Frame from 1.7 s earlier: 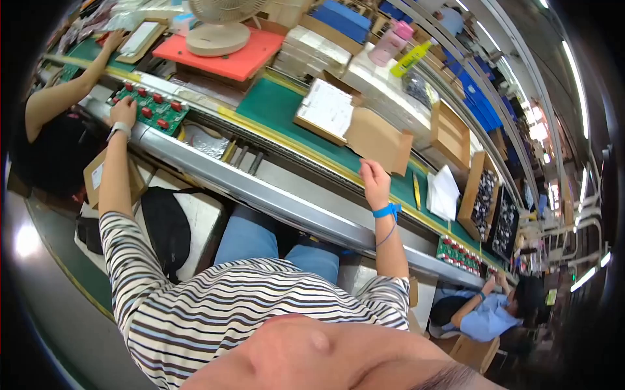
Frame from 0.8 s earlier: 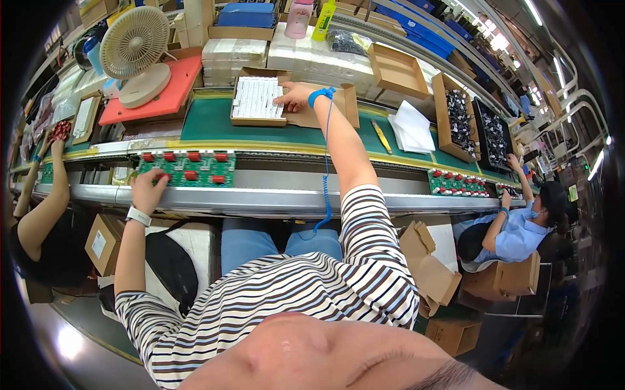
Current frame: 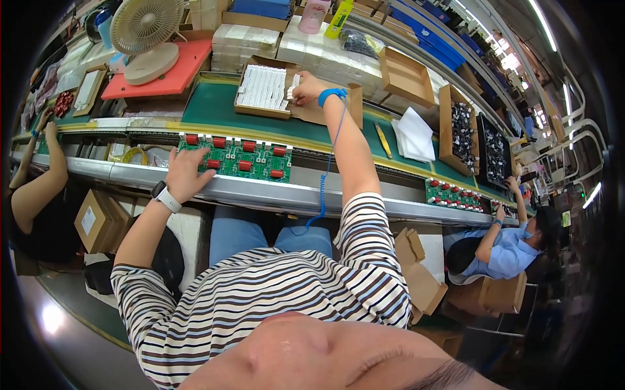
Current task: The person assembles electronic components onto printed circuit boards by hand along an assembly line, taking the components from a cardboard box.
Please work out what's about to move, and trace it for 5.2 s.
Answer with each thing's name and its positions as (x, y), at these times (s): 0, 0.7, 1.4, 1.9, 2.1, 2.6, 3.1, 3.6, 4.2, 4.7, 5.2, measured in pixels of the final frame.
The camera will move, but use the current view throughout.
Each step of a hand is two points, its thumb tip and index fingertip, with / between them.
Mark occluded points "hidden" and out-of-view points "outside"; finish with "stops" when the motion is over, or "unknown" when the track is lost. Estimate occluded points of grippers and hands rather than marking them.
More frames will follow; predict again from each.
bunch of small white components: (293, 88) (240, 128) (251, 143) (230, 146) (228, 148) (229, 157) (231, 164) (231, 166) (226, 152) (224, 151) (220, 161)
left hand: (211, 174)/(209, 152) (234, 122)/(249, 120) (246, 141)/(247, 144) (231, 142)/(237, 140) (230, 147)/(235, 145) (230, 159)/(231, 155) (228, 166)/(230, 161) (228, 168)/(231, 163) (228, 158)/(233, 152) (226, 154)/(230, 149) (219, 163)/(219, 157)
right hand: (291, 96)/(295, 76) (243, 143)/(240, 109) (253, 148)/(248, 141) (248, 172)/(254, 165) (248, 173)/(255, 166) (250, 173)/(255, 167) (257, 154)/(254, 152) (258, 163)/(262, 163) (264, 169)/(263, 167) stops

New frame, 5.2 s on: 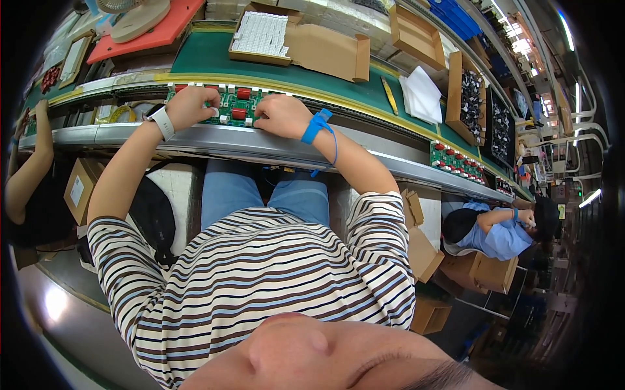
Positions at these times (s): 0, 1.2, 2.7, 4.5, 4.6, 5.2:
green circuit board with red capacitors: (229, 105) (229, 105) (229, 105) (227, 102) (228, 103) (349, 122)
bunch of small white components: (214, 110) (192, 95) hidden hidden hidden hidden
left hand: (212, 113)/(213, 107) (197, 102)/(203, 91) (178, 96)/(182, 92) (168, 88)/(163, 100) (166, 86)/(161, 103) (280, 93)/(265, 109)
right hand: (259, 123)/(262, 119) (285, 124)/(285, 116) (195, 112)/(193, 110) (196, 129)/(197, 125) (192, 136)/(194, 131) (247, 143)/(263, 129)

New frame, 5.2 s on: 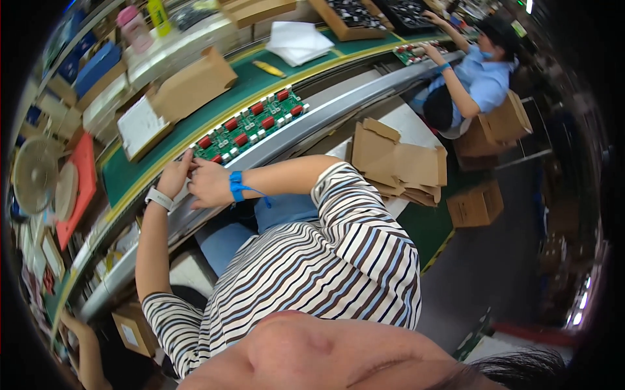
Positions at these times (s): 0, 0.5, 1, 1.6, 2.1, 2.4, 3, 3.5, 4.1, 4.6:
green circuit board with red capacitors: (248, 124) (365, 68) (382, 59) stops
bunch of small white components: hidden hidden hidden (159, 123) (168, 99) (170, 98) (169, 108) hidden hidden hidden
left hand: (189, 151)/(194, 169) (200, 137)/(206, 146) (186, 134)/(196, 136) (149, 141)/(149, 124) (134, 140)/(136, 129) stops
right hand: (198, 207)/(201, 187) (315, 92)/(327, 91) (302, 75)/(305, 74) (161, 149)/(160, 142) (167, 105)/(170, 99) (170, 104)/(171, 98) (172, 106)/(172, 103) (168, 115)/(167, 116) (170, 112)/(167, 111) (176, 117)/(171, 109)

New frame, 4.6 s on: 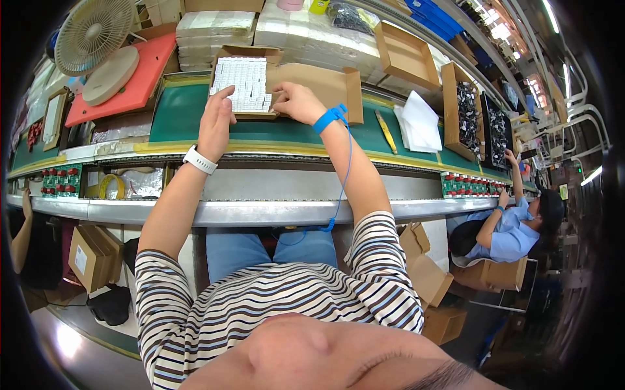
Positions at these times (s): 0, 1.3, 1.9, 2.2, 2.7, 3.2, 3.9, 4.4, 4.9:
green circuit board with red capacitors: (61, 181) (61, 181) (69, 175) (89, 171) (125, 170) (211, 174) stops
bunch of small white components: hidden (275, 97) (273, 96) (273, 95) (289, 105) (271, 143) (256, 141) (274, 141) (271, 148)
left hand: (226, 99)/(233, 90) (91, 144)/(86, 140) (55, 185)/(54, 183) (71, 180)/(71, 177) (101, 180)/(102, 177) (183, 183)/(181, 166) (253, 136)/(255, 141) (245, 133)/(241, 135) (244, 139)/(242, 141)
right hand: (277, 105)/(276, 92) (268, 105)/(274, 89) (270, 108)/(265, 93) (276, 105)/(270, 90) (290, 118)/(289, 93) (271, 160)/(267, 127) (255, 143)/(252, 130) (268, 148)/(272, 140) (270, 152)/(271, 144)

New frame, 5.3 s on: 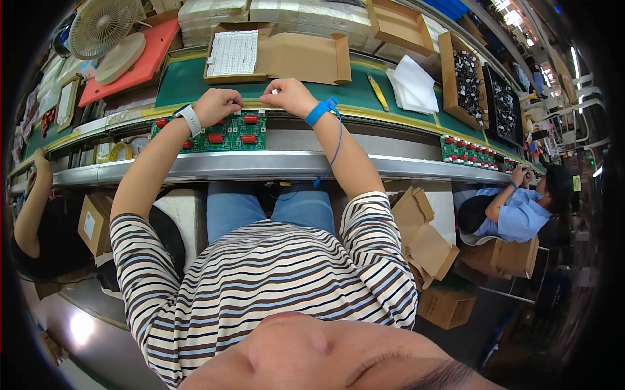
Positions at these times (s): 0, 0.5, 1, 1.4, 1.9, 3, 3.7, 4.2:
bunch of small white components: (274, 92) (267, 99) (207, 94) (206, 97) (207, 112) (217, 116) (236, 138) (236, 139)
left hand: (237, 107)/(239, 105) (240, 109)/(241, 106) (216, 99)/(214, 93) (207, 94)/(209, 97) (206, 111)/(204, 107) (222, 120)/(222, 112) (235, 138)/(237, 131) (233, 142)/(239, 130)
right hand: (262, 101)/(267, 98) (262, 90)/(262, 90) (233, 97)/(235, 96) (232, 109)/(233, 104) (231, 112)/(233, 106) (265, 142)/(264, 135) (264, 143)/(265, 136) (263, 148)/(265, 138)

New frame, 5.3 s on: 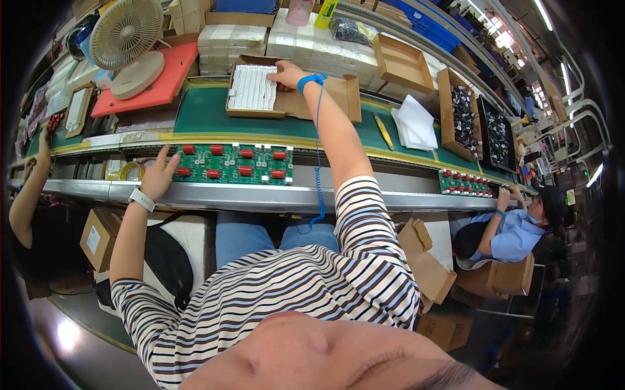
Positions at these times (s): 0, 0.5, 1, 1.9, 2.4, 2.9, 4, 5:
green circuit board with red capacitors: (232, 164) (267, 164) stops
bunch of small white components: (272, 76) (274, 76) (287, 70) (266, 117) (257, 130) (241, 136) (240, 146) (266, 158)
left hand: (175, 157)/(167, 146) (213, 164)/(206, 144) (235, 109)/(225, 90) (261, 110)/(274, 115) (252, 120)/(254, 125) (243, 136)/(241, 134) (242, 140)/(243, 135) (272, 164)/(273, 164)
right hand: (265, 77)/(274, 66) (270, 84)/(271, 71) (286, 78)/(288, 62) (263, 128)/(270, 106) (265, 130)/(261, 125) (264, 144)/(265, 139) (290, 159)/(293, 156) (290, 179)/(297, 173)

